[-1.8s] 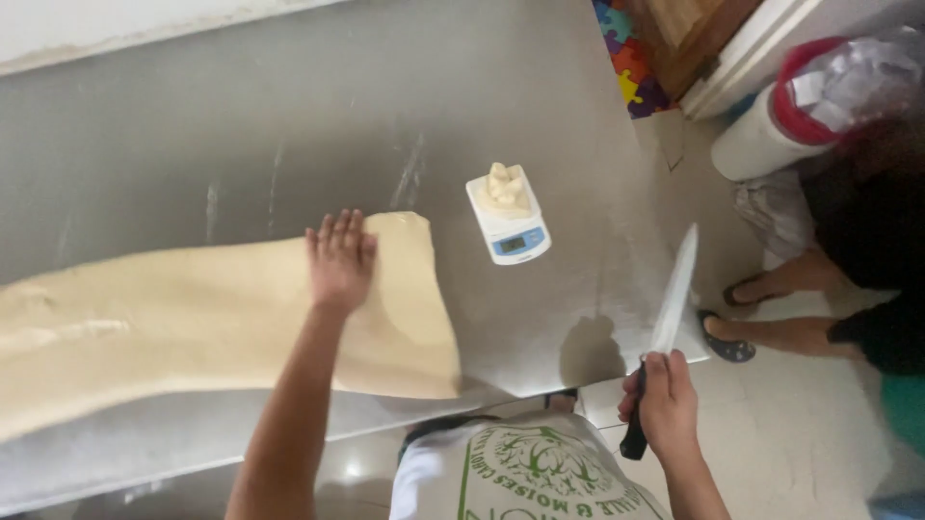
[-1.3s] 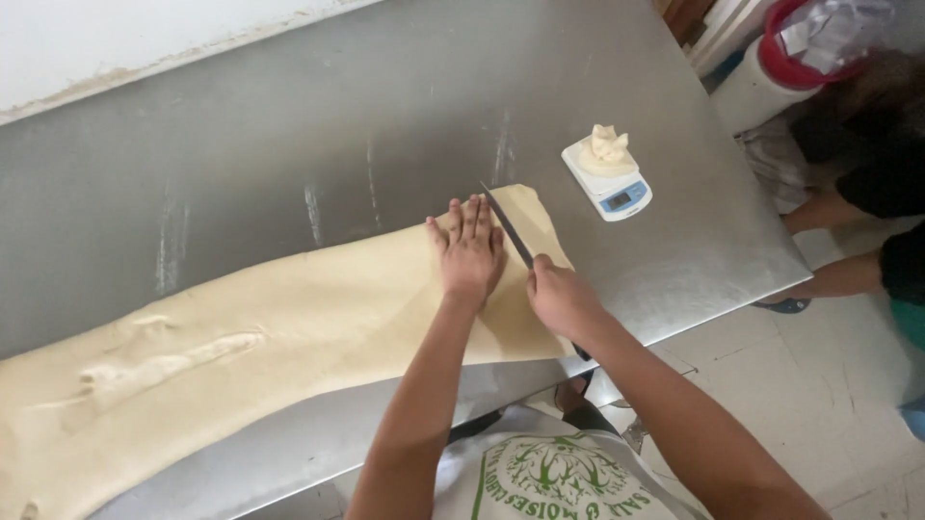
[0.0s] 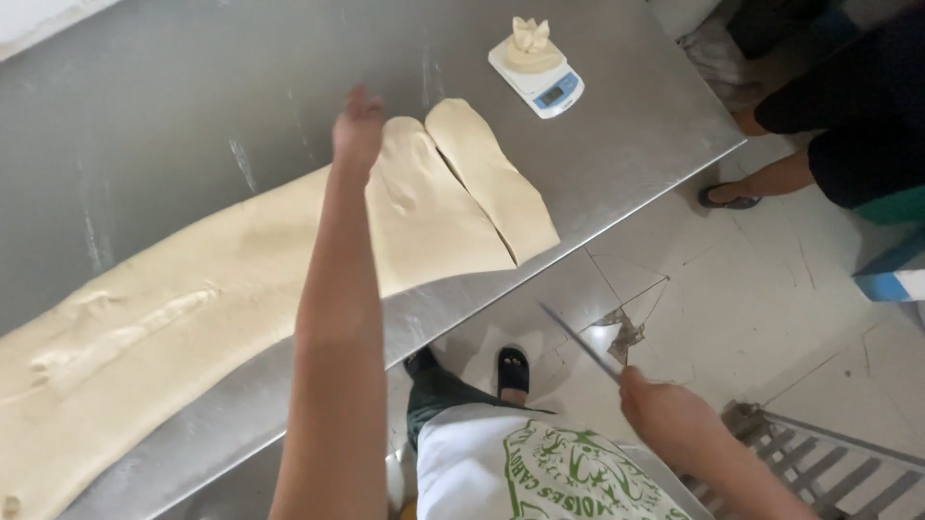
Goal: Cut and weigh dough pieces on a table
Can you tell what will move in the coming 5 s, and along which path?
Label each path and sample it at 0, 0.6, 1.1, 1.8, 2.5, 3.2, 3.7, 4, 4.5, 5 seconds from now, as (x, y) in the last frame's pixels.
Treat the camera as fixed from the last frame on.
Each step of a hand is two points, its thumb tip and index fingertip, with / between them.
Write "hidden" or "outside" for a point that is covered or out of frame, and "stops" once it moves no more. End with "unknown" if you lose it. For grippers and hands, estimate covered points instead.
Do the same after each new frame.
black-handled kitchen knife: (604, 364) (366, 154) (444, 277) (380, 259) (387, 303) (301, 261) (307, 282) (380, 396) (302, 370) (202, 265)
left hand: (375, 105)/(361, 88) (366, 178)/(355, 151) (355, 164)/(344, 140) (305, 234)/(283, 206) (289, 226)/(272, 195) (256, 256)/(244, 226) (251, 246)/(240, 213) (272, 242)/(253, 208) (222, 286)/(203, 253) (210, 282)/(204, 249)
right hand: (624, 395)/(630, 401) (377, 184)/(390, 173) (461, 315)/(467, 312) (395, 296)/(409, 291) (401, 346)/(415, 345) (308, 282)/(326, 282) (307, 317)/(328, 306) (391, 448)/(405, 441) (307, 409)/(328, 406) (212, 298)/(237, 287)

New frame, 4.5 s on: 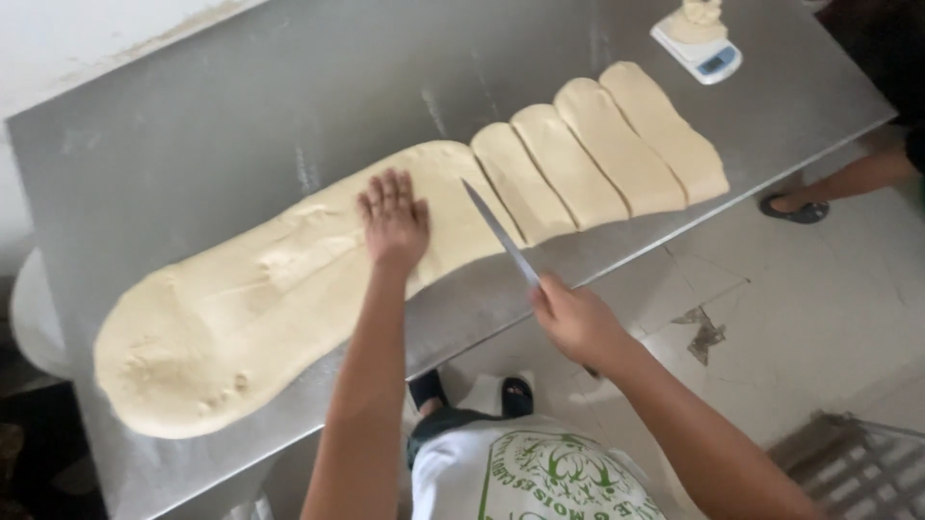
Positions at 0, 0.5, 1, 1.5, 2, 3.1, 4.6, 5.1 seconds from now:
black-handled kitchen knife: (523, 266) (421, 177) (541, 360) (400, 234) (402, 245) (333, 227) (767, 243) (735, 138)
left hand: (424, 202)/(404, 175) (418, 196)/(407, 171) (418, 206)/(406, 176) (362, 232)/(343, 202) (359, 230)/(344, 200) (312, 239)/(295, 213) (234, 200)/(228, 187) (652, 72)/(607, 65)
right hand: (534, 296)/(539, 303) (435, 203)/(442, 202) (555, 395)/(564, 403) (408, 256)/(421, 260) (408, 271)/(422, 266) (335, 244)/(348, 240) (738, 251)/(747, 262) (699, 148)/(717, 159)

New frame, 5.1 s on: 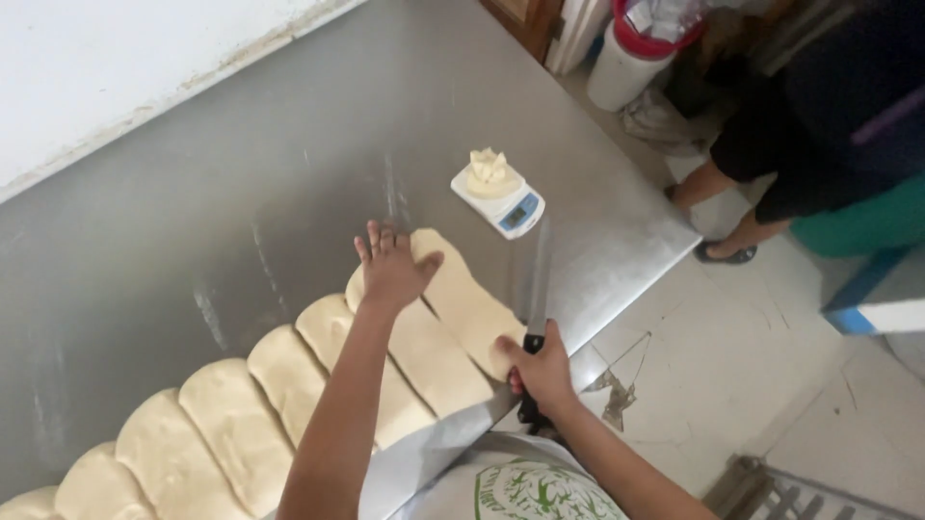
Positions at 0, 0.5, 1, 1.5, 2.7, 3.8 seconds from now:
black-handled kitchen knife: (536, 318) (690, 143) (607, 287) (560, 358) (660, 183) (554, 340)
long dough strip: (467, 303) (590, 279) (595, 268) (591, 270) (599, 263) (594, 269)
small dough tip: hidden hidden hidden (512, 354) (478, 162) (478, 162)
left hand: (442, 251)/(404, 235) (509, 287)/(469, 302) (530, 349)/(505, 345) (525, 351)/(501, 346) (453, 242)/(442, 235) (532, 351)/(517, 333)
right hand: (498, 340)/(527, 336) (667, 231)/(683, 213) (649, 322)/(640, 325) (587, 376)/(590, 372) (677, 197)/(682, 221) (576, 365)/(587, 368)

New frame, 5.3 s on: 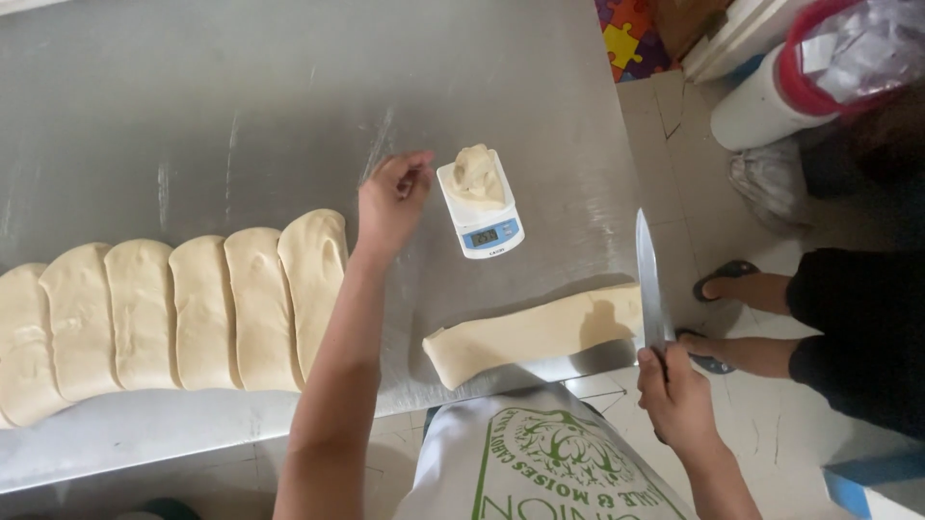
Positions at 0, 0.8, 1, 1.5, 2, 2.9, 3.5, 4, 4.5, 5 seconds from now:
black-handled kitchen knife: (653, 318) (633, 313) (625, 327) (471, 281) (475, 282) (501, 293) (505, 298) (615, 300) (651, 309) (635, 312)
small dough piece: (473, 162) (482, 131) (460, 114) (425, 248) (430, 246) (445, 259) (442, 268) (463, 159) (479, 165) (479, 165)
left hand: (422, 174)/(431, 159) (464, 118)/(479, 128) (438, 122)/(452, 112) (436, 269)/(416, 252) (435, 267)/(432, 258) (439, 270)/(431, 263) (454, 292)/(410, 262) (464, 168)/(458, 152) (420, 163)/(445, 99) (447, 171)/(459, 134)
right hand: (647, 356)/(652, 374) (632, 353)/(631, 372) (622, 367)/(621, 384) (487, 298)/(501, 311) (496, 305)/(500, 308) (521, 307)/(530, 316) (531, 322)/(549, 336) (618, 324)/(615, 348) (652, 338)/(644, 360) (638, 341)/(636, 366)

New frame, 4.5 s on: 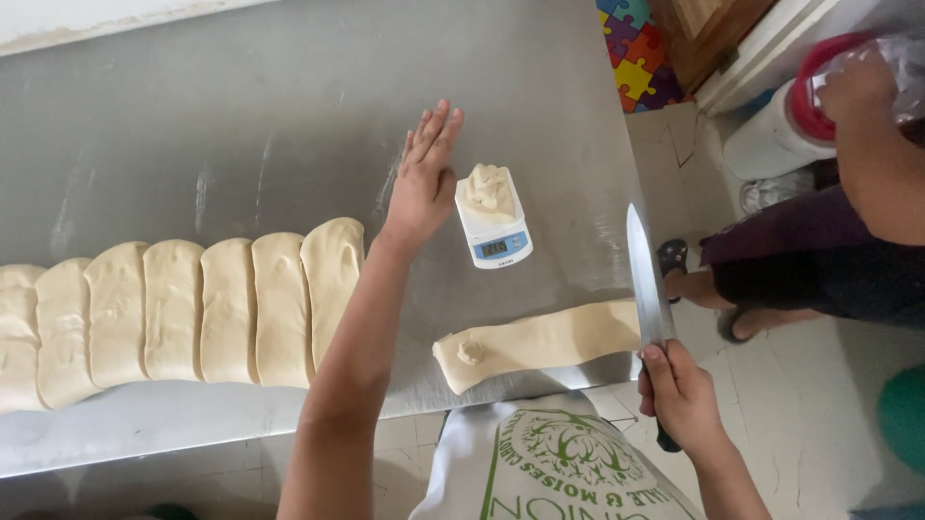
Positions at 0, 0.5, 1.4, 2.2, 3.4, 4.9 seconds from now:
black-handled kitchen knife: (652, 321) (636, 324) (761, 362) (507, 388) (647, 379) (526, 374)
long dough strip: (542, 341) (542, 341) (542, 341) (557, 339) (572, 339) (572, 339)
lumpy dough portion: (487, 194) (487, 194) (490, 82) (583, 142) hidden hidden
square dough chunk: hidden hidden hidden (472, 361) (490, 209) (484, 203)
left hand: (433, 175)/(458, 117) (458, 183)/(471, 150) (477, 79)/(467, 61) (475, 353)/(463, 321) (500, 214)/(500, 187) (496, 421)/(501, 390)
right hand: (652, 349)/(644, 371) (639, 352)/(637, 377) (753, 389)/(734, 408) (511, 425)/(520, 431) (641, 396)/(633, 419) (527, 411)/(535, 419)

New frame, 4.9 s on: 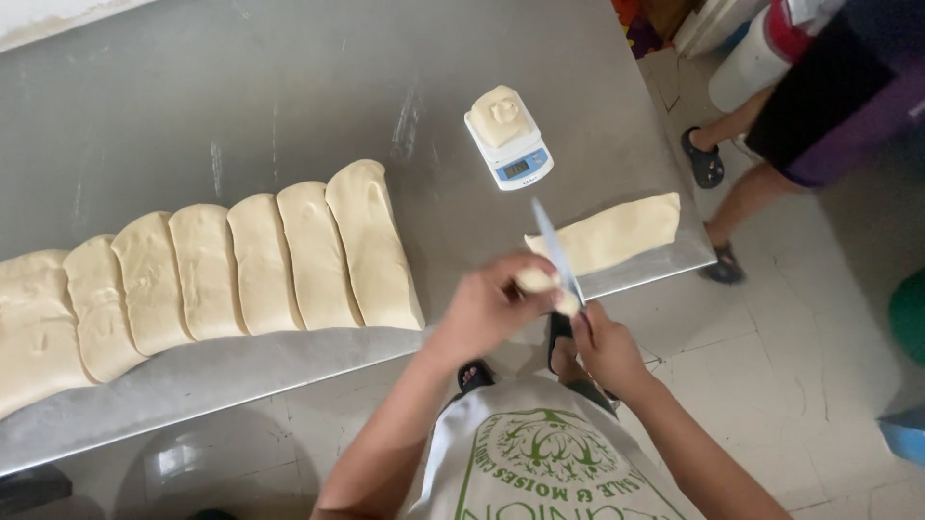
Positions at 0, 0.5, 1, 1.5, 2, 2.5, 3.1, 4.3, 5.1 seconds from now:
black-handled kitchen knife: (569, 283) (661, 303) (697, 239) (633, 268) (571, 286) (603, 281) (677, 258) (622, 268) (527, 297)
short dough sliver: (546, 289) (499, 106) stops
thin dough sliver: hidden hidden hidden hidden (546, 268) (581, 169) (498, 97) (508, 94) (478, 248)
left hand: (560, 298)/(562, 265) (512, 112)/(491, 110) (477, 238)/(483, 223) (543, 256)/(547, 217) (546, 261)/(529, 245) (558, 154)/(553, 150) (453, 129)/(453, 119) (513, 104)/(508, 90) (471, 279)/(459, 269)
right hand: (577, 315)/(584, 325) (658, 324)/(660, 344) (691, 259)/(687, 281) (644, 298)/(648, 313) (583, 326)/(587, 318) (612, 308)/(617, 321) (677, 282)/(683, 303) (627, 298)/(631, 310) (544, 321)/(550, 316)

